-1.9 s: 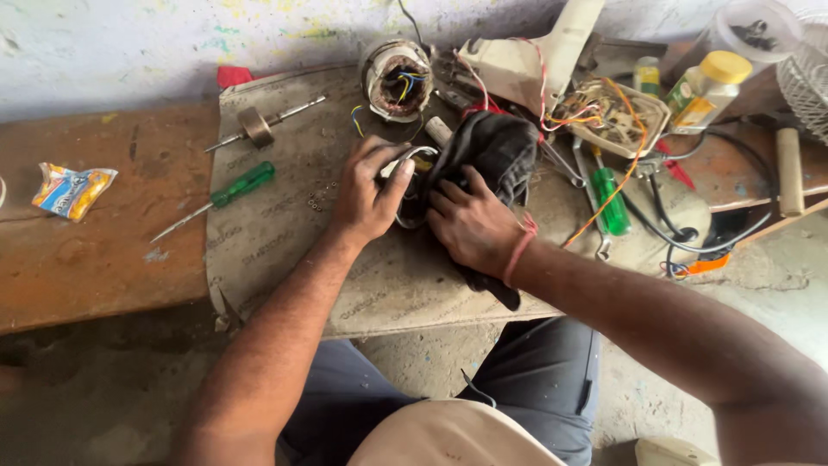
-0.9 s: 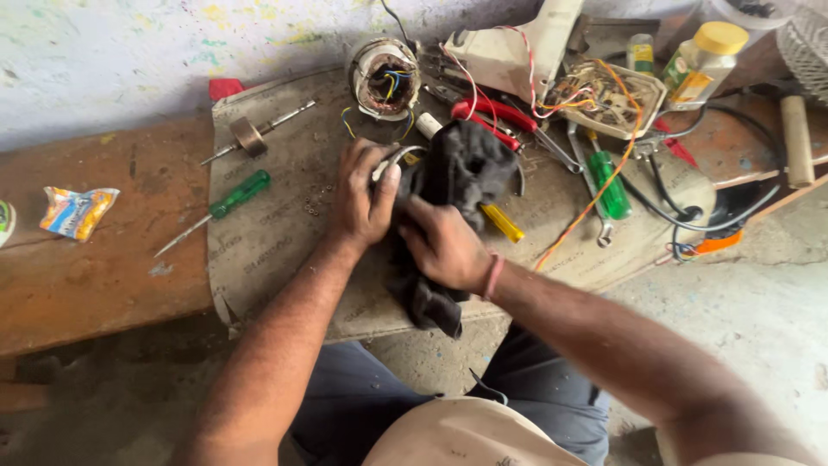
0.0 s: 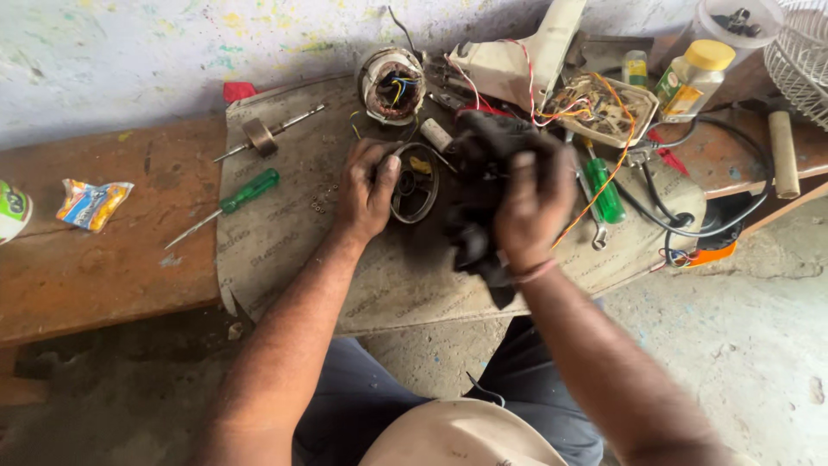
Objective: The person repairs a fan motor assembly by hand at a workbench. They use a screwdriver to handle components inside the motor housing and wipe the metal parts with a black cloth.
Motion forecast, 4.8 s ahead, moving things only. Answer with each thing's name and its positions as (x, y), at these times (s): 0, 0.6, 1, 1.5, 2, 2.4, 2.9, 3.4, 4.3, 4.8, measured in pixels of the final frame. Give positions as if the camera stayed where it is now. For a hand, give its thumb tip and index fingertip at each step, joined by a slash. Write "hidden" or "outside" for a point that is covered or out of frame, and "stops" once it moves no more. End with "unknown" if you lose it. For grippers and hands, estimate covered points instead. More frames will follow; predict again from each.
black cloth: (492, 194) (474, 170) (484, 200) (513, 139) (485, 138) (487, 176) (558, 150) (570, 173) (516, 180) (507, 188)
round metal motor end cover: (410, 183) (404, 180) (405, 177) (365, 137) stops
left hand: (396, 158)/(401, 146) (398, 160)/(400, 146) (396, 152)/(396, 142) (483, 194)/(457, 136) (452, 90)/(466, 77) (523, 94)/(514, 81) (524, 226)/(542, 184) (507, 155)/(475, 102) (419, 139)/(416, 87) (461, 147)/(461, 118)
right hand: (512, 163)/(514, 152) (446, 222)/(427, 209) (515, 189)/(508, 144) (546, 90)/(547, 65) (520, 188)/(519, 183) (540, 179)/(538, 182) (608, 150)/(577, 114) (669, 156)/(593, 124) (669, 169)/(672, 155) (545, 157)/(542, 155)

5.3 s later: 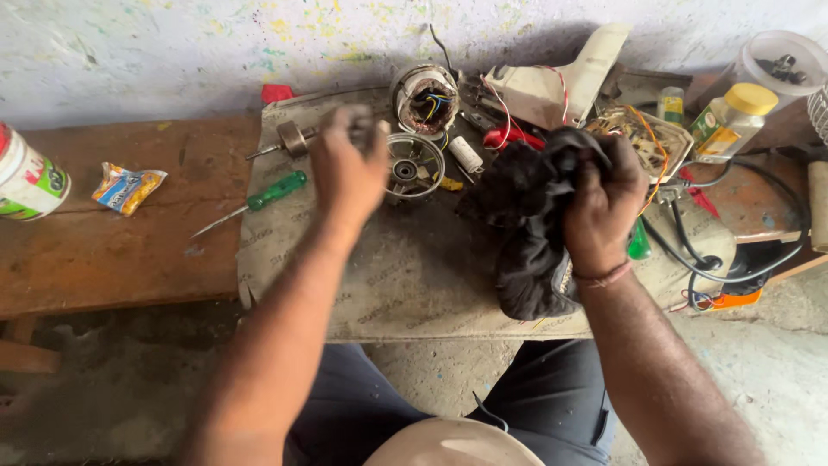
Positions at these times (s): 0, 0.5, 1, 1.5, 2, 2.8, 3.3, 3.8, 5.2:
round metal motor end cover: (409, 167) (411, 181) (433, 175) (442, 172) (446, 174) (474, 190) (505, 184) (481, 176) (480, 182)
left hand: (382, 126)/(370, 121) (409, 173)/(408, 151) (420, 175)/(425, 152) (424, 179)/(427, 149) (423, 181)/(422, 151) (440, 165)/(413, 142) (438, 197)/(410, 130) (431, 193)/(416, 169) (398, 166)/(397, 171)
right hand: (581, 152)/(576, 153) (436, 240)/(437, 203) (417, 238)/(406, 218) (427, 218)/(417, 202) (437, 239)/(434, 227) (535, 229)/(527, 208) (516, 227)/(517, 196) (420, 250)/(407, 229) (430, 258)/(423, 243)

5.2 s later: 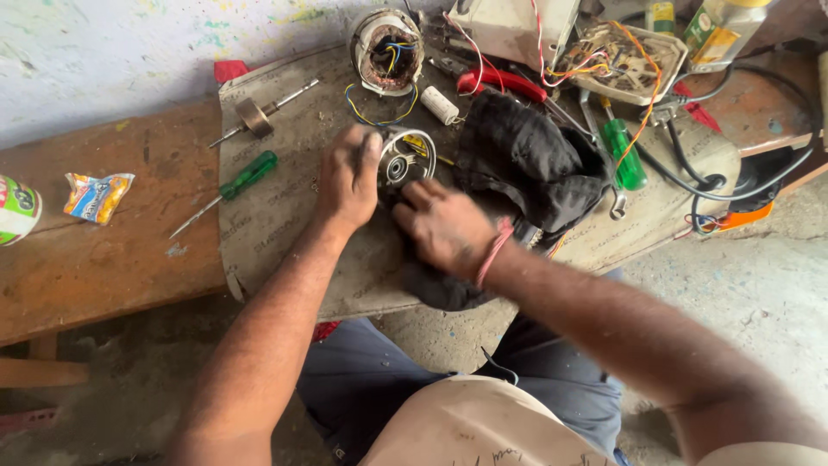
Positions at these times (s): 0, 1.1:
left hand: (370, 139)/(374, 143) (388, 130)/(390, 140)
right hand: (419, 233)/(409, 218) (445, 175)/(450, 157)

